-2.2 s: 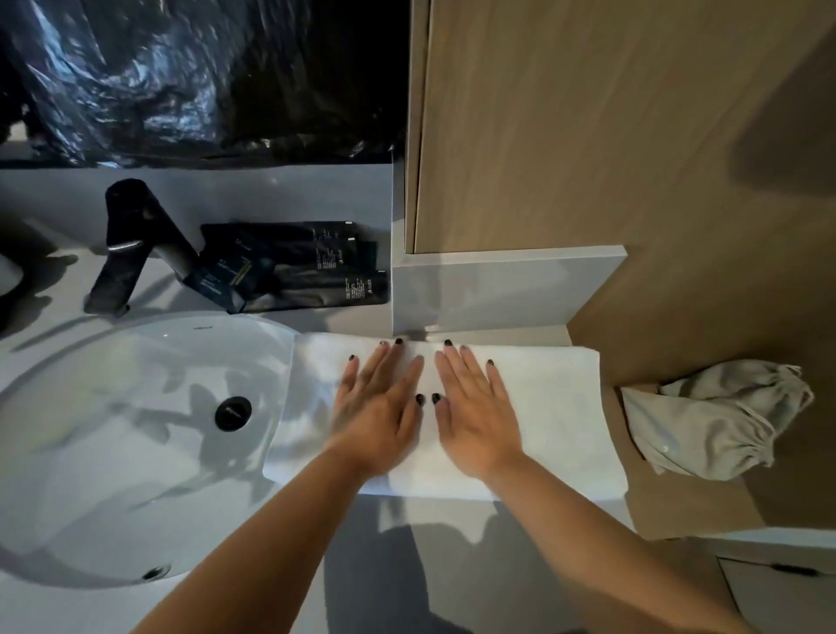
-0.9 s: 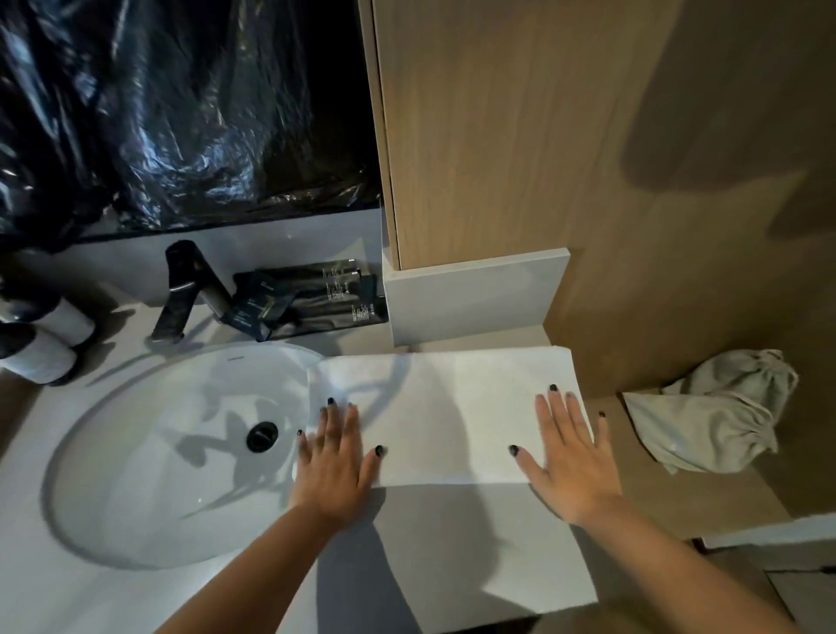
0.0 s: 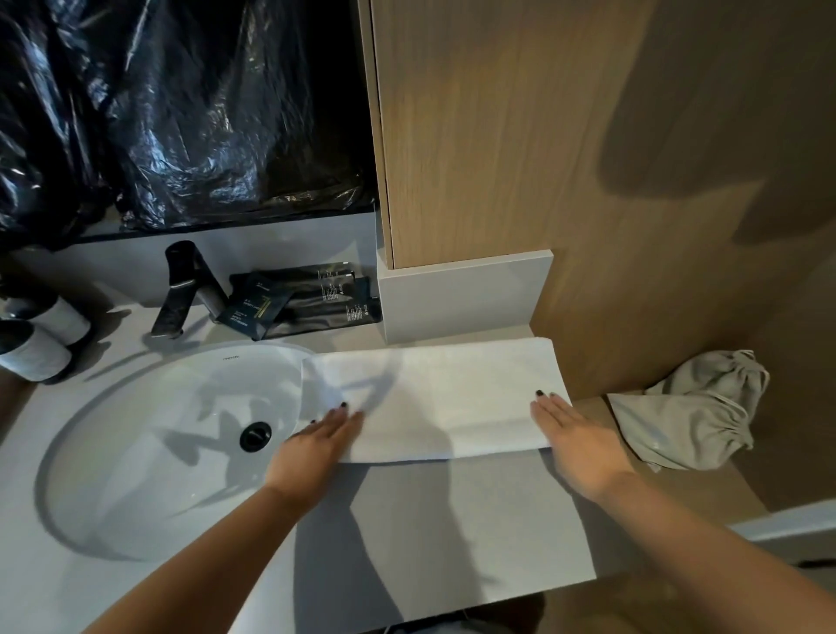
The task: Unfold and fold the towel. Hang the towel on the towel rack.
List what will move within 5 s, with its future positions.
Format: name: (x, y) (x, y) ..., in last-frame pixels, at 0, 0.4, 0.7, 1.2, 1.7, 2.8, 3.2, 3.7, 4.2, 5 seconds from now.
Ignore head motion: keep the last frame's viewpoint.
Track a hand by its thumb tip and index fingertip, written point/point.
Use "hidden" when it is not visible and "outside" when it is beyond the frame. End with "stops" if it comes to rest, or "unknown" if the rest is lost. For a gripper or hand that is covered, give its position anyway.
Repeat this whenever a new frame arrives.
white hand towel: (434, 401) (450, 416) (449, 417) (446, 432) (443, 437) (452, 431) (452, 431) (459, 428) (435, 404) hidden
left hand: (309, 499)/(351, 439) (311, 440)/(316, 440) (315, 404)/(307, 410) (313, 432)/(315, 435) (328, 439)/(334, 449) (403, 426)/(384, 397) (400, 426)/(380, 400) (383, 414)/(358, 400) (380, 415)/(341, 383) unknown
right hand: (560, 435)/(531, 395) (580, 424)/(576, 424) (581, 398)/(595, 408) (567, 385)/(581, 389) (567, 386)/(579, 392) (501, 403)/(517, 362) (546, 382)/(569, 370) (558, 387)/(578, 372) (517, 324)/(529, 287) unknown

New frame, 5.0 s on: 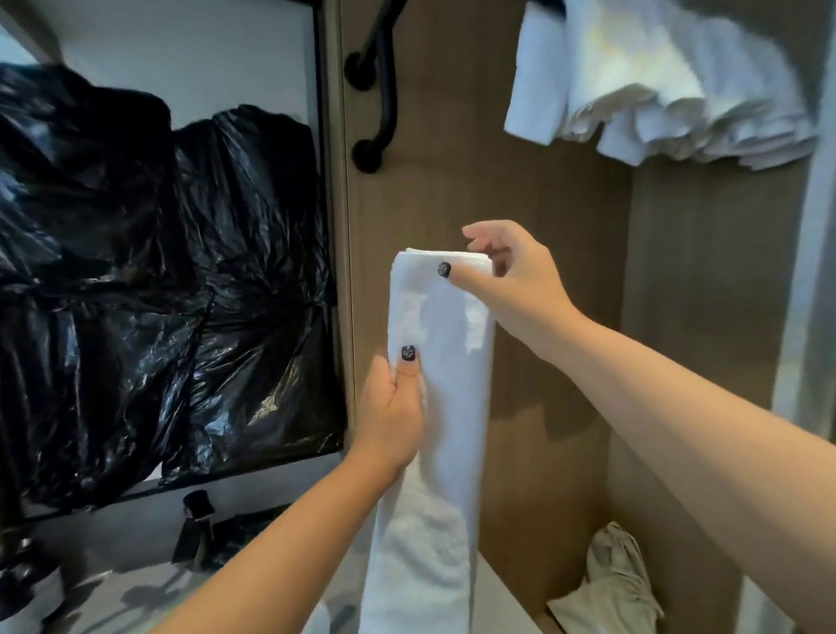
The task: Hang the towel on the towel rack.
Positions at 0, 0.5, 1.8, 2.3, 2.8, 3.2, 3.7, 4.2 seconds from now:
white hand towel: (428, 490) (519, 236) (510, 15) (508, 49) (518, 55) (526, 58) (522, 56) (530, 34)
left hand: (413, 340)/(417, 367) (470, 20)/(473, 57) (512, 76)/(488, 52) (515, 79)/(490, 66) (491, 50)/(464, 15) (499, 36)/(468, 16) (500, 53)/(488, 72) (534, 37)/(468, 32)
right hand: (444, 268)/(459, 238) (524, 118)/(521, 131) outside outside outside outside (513, 8)/outside (541, 68)/(553, 37)

